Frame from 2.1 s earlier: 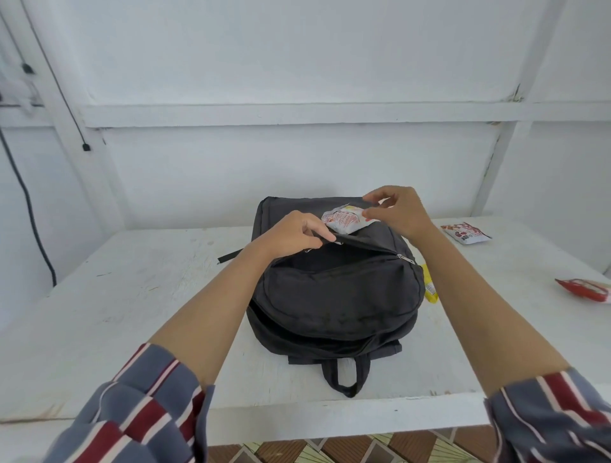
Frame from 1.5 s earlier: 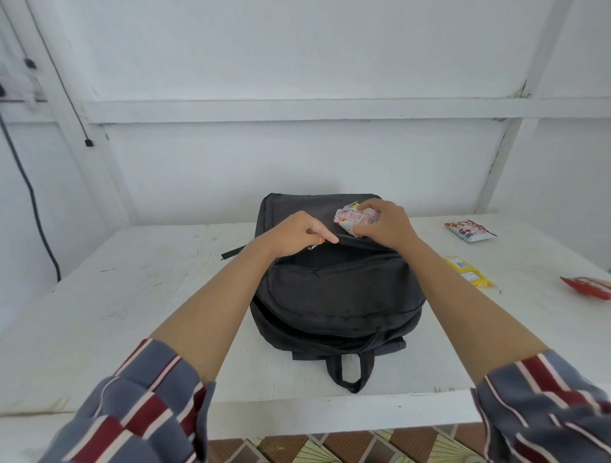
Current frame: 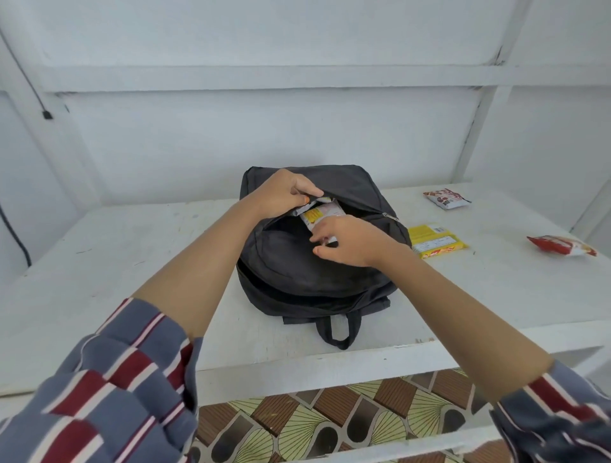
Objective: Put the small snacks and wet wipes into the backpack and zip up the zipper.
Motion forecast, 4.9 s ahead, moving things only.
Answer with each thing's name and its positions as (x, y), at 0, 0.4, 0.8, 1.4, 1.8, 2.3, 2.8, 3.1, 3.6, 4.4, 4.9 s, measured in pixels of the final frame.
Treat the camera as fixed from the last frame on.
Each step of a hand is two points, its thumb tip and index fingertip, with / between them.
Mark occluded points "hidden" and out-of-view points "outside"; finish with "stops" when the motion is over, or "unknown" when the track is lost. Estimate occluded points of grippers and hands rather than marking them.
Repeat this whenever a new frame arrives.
black backpack: (320, 243) (319, 245) (317, 246) (301, 229) stops
white snack packet with red lettering: (447, 199) (447, 199) (447, 199) (447, 199) (447, 199) (450, 201) (451, 204) (460, 194) (448, 167) (318, 185) (318, 176)
red snack packet: (561, 246) (561, 246) (561, 246) (561, 246) (561, 246) (527, 231) (503, 223) (504, 217) (479, 208) (351, 223) (350, 234)
left hand: (303, 198)/(319, 192) (304, 199)/(320, 192) (305, 203)/(324, 200) (442, 211)/(453, 206) (475, 207)/(479, 198) (462, 205)/(453, 185) (457, 209)/(455, 197) (469, 204)/(463, 189) (451, 182)/(449, 156) (316, 206)/(318, 177) (322, 221)/(311, 209)
right hand: (314, 247)/(308, 240) (315, 231)/(333, 221) (313, 225)/(322, 220) (472, 228)/(472, 211) (554, 244)/(561, 227) (526, 238)/(522, 221) (505, 236)/(497, 214) (500, 231)/(496, 207) (475, 225)/(470, 195) (354, 239)/(345, 210) (352, 249)/(340, 219)

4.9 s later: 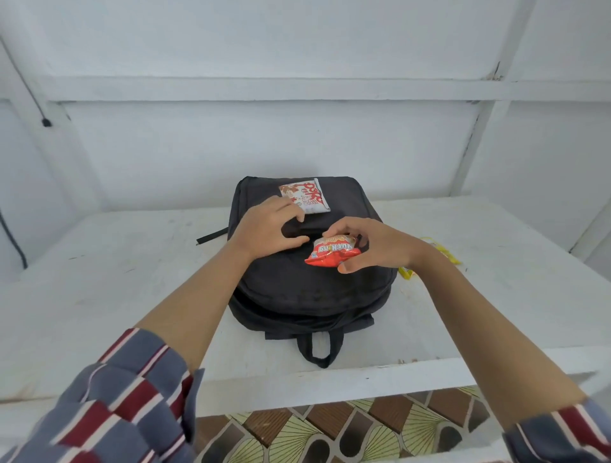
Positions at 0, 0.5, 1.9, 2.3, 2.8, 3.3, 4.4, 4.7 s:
white snack packet with red lettering: (305, 196) (305, 196) (305, 196) (305, 196) (299, 190) (332, 187) (318, 228) (322, 235)
red snack packet: (333, 251) (311, 244) hidden (301, 223) (301, 223) (301, 223) hidden hidden
left hand: (307, 236)/(296, 224) (286, 212)/(302, 206) (290, 207)/(304, 210) (290, 213)/(303, 216) (290, 213)/(302, 215) (292, 215)/(304, 210) (297, 210)/(307, 197) (297, 210)/(307, 197)
right hand: (334, 267)/(323, 236) (314, 264)/(310, 232) (298, 241)/(291, 225) (330, 202)/(315, 194) (302, 200)/(295, 188) (347, 193)/(339, 179) (342, 228)/(333, 218) (349, 237)/(342, 217)

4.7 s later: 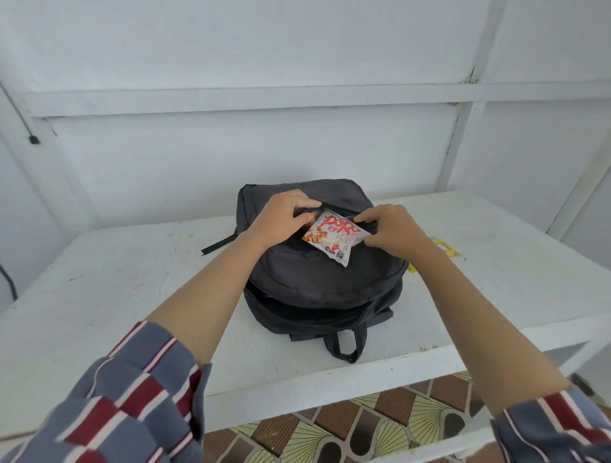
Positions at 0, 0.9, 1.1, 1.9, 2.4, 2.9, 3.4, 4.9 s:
white snack packet with red lettering: (335, 236) (330, 221) (327, 220) (328, 227) (344, 229) (344, 229) (344, 229) hidden
yellow wet wipes pack: (439, 250) (439, 250) (439, 250) (439, 250) (439, 250) (439, 250) (443, 245) (420, 253)
left hand: (311, 213)/(318, 200) (310, 211)/(318, 197) (310, 210)/(318, 197) (310, 221)/(320, 213) (333, 218)/(325, 228) (428, 234)/(426, 228) (416, 253)/(400, 241) (384, 270)/(364, 233)
right hand: (363, 235)/(354, 217) (330, 242)/(324, 225) (329, 238)/(325, 224) (323, 230)/(316, 223) (366, 242)/(356, 230) (453, 249)/(446, 232) (453, 255)/(442, 233) (430, 271)/(417, 234)

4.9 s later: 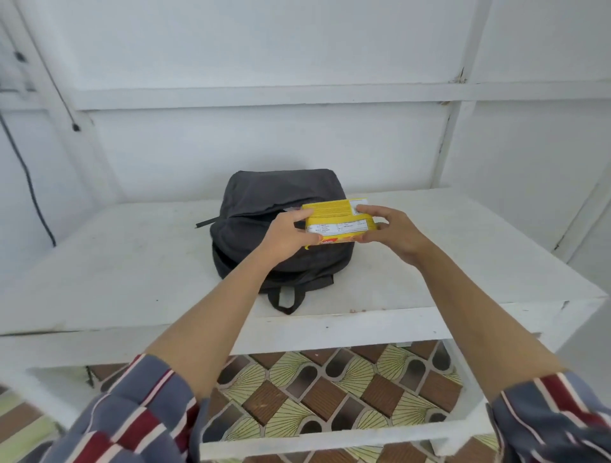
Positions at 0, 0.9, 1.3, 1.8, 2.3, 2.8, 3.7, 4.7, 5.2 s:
yellow wet wipes pack: (337, 221) (294, 226) (287, 219) (283, 213) (279, 211) (272, 206) (271, 202) (265, 207) (265, 207)
left hand: (318, 239)/(310, 209) (275, 233)/(273, 221) (268, 223)/(267, 208) (275, 234)/(279, 215) (269, 226)/(275, 211) (267, 223)/(271, 193) (270, 213)/(272, 202) (336, 208)/(335, 193) (335, 194)/(332, 196)
right hand: (357, 243)/(353, 212) (314, 238)/(310, 214) (303, 231)/(305, 207) (300, 219)/(309, 205) (300, 224)/(300, 208) (297, 217)/(298, 185) (299, 208)/(299, 193) (342, 212)/(337, 201) (336, 198)/(334, 188)

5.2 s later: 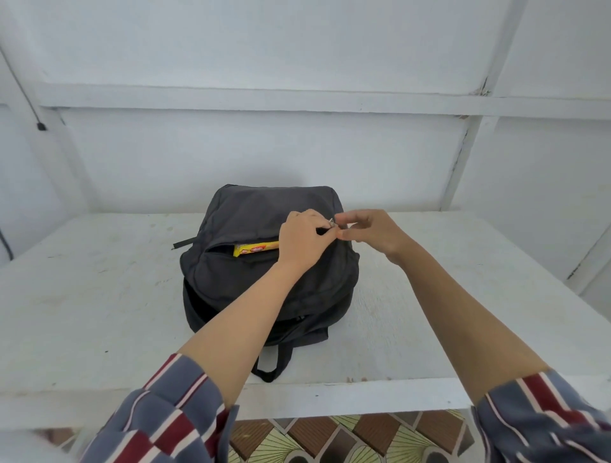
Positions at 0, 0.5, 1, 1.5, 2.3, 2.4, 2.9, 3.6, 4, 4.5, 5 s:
left hand: (337, 225)/(332, 227) (298, 223)/(296, 227) (261, 230)/(258, 229) (201, 236)/(200, 237) (273, 228)/(274, 217) (298, 230)/(300, 218) (353, 248)/(352, 241) (350, 253)/(351, 243) (350, 293)/(354, 276) (334, 302)/(337, 295) (320, 302)/(317, 302)
right hand: (338, 232)/(336, 218) (335, 238)/(333, 231) (276, 242)/(272, 225) (283, 238)/(280, 232) (339, 237)/(330, 227) (354, 239)/(345, 229) (365, 258)/(352, 244) (367, 265)/(360, 250) (354, 301)/(354, 287) (356, 298)/(346, 288) (340, 289)/(339, 283)

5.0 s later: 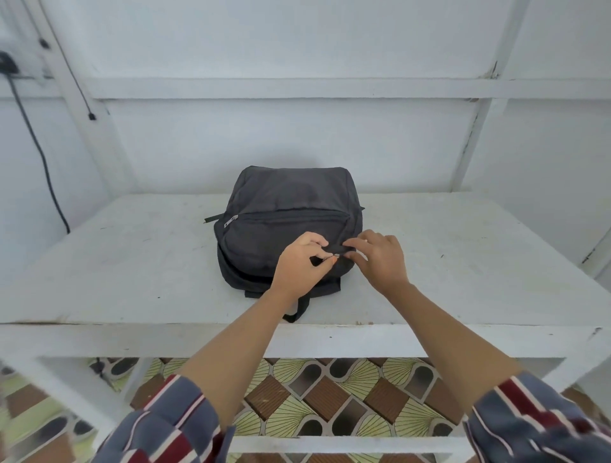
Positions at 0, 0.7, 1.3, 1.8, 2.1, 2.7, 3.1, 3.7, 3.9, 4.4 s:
black backpack: (289, 229) (281, 231) (272, 229) (276, 228) (280, 227) (283, 228) (281, 229) (290, 231) stops
left hand: (333, 257)/(330, 258) (287, 268)/(279, 275) (239, 267)/(233, 270) (205, 243)/(198, 249) (207, 233)/(201, 240) (220, 221)/(216, 227) (212, 250)/(210, 248) (231, 289)/(242, 272) (234, 284)/(238, 276) (233, 268)/(237, 261)
right hand: (351, 250)/(350, 246) (301, 272)/(307, 265) (268, 283)/(270, 263) (264, 273)/(276, 279) (263, 270)/(278, 278) (259, 272)/(274, 274) (352, 229)/(345, 222) (352, 296)/(339, 278) (344, 288)/(341, 283) (350, 281)/(345, 270)

